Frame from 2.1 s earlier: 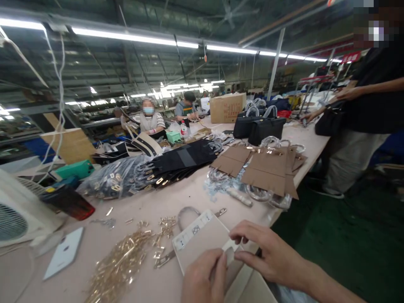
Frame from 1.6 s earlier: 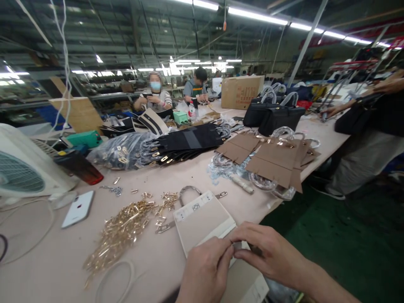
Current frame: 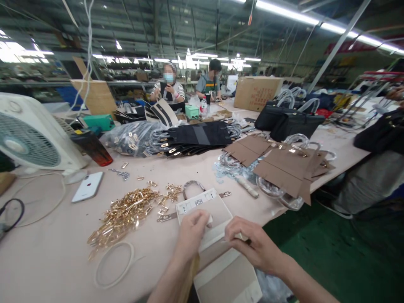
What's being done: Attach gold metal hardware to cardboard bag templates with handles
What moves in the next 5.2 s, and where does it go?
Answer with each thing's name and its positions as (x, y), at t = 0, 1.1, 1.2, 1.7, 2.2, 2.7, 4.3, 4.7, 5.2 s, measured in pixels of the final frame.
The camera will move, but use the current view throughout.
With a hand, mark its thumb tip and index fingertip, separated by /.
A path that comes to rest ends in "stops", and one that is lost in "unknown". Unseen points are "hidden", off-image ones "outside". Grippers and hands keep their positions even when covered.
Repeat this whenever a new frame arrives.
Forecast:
tape strip with tan backing: (207, 224) (221, 221) (220, 219) (218, 218) (219, 217) (215, 210) hidden (223, 210) (224, 228)
small cream tape patch: (225, 239) (213, 195) stops
left hand: (210, 212)/(212, 222) (220, 220)/(225, 217) (219, 220)/(224, 216) (217, 218)/(222, 212) (218, 219)/(223, 213) (213, 214)/(213, 205) unknown
right hand: (230, 238)/(230, 242) (213, 196)/(213, 196) (213, 197)/(213, 198) (212, 197)/(212, 196) (213, 202)/(209, 194) (212, 200)/(208, 193) (229, 228)/(228, 210) (241, 215)/(239, 200) (229, 234)/(223, 217)

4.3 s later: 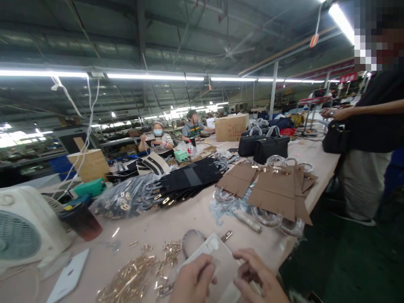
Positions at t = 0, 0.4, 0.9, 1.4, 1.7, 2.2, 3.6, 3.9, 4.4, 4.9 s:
tape strip with tan backing: hidden (222, 260) (227, 284) outside outside outside hidden hidden hidden outside
small cream tape patch: hidden hidden hidden hidden hidden outside (203, 238) (198, 251) (199, 258) (201, 256)
right hand: (236, 283)/(231, 259) (239, 260)/(233, 244) (234, 291)/(223, 270) outside outside/(228, 295) outside (203, 237)/(202, 235) (200, 249)/(202, 251) (201, 256)/(202, 257) (202, 261)/(197, 248)

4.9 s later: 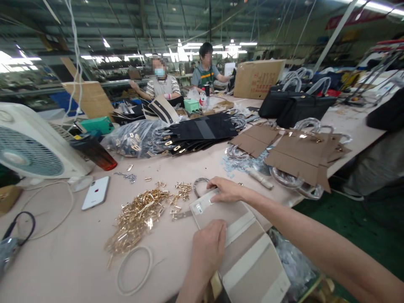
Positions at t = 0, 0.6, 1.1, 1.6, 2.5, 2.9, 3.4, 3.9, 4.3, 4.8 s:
tape strip with tan backing: (216, 286) (215, 282) (214, 275) (205, 281) (231, 241) (231, 249) (232, 260) (233, 272) outside (210, 265)
small cream tape patch: hidden hidden hidden hidden hidden hidden hidden (236, 268) (229, 269) (195, 208)
left hand: (223, 228)/(228, 231) (223, 227)/(228, 227) (217, 218)/(217, 209) (218, 224)/(205, 201) (229, 239)/(232, 255) unknown
right hand: (212, 202)/(208, 192) (211, 202)/(208, 195) (215, 201)/(210, 193) (227, 224)/(221, 212) (234, 246)/(228, 240) (246, 269)/(246, 269) unknown

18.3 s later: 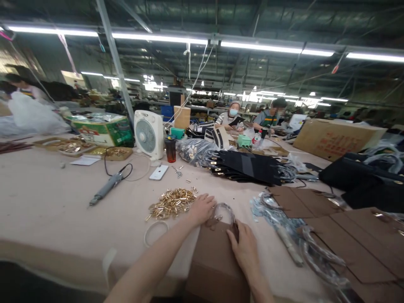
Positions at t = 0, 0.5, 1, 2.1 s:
small gold hardware piece: hidden hidden (192, 190) (196, 203)
left hand: (213, 208)/(217, 203) (195, 191)/(196, 188) (194, 184)/(190, 184) (197, 205)/(199, 199)
right hand: (229, 230)/(234, 220) (239, 223)/(240, 215) (238, 226)/(238, 217) (251, 230)/(248, 227)

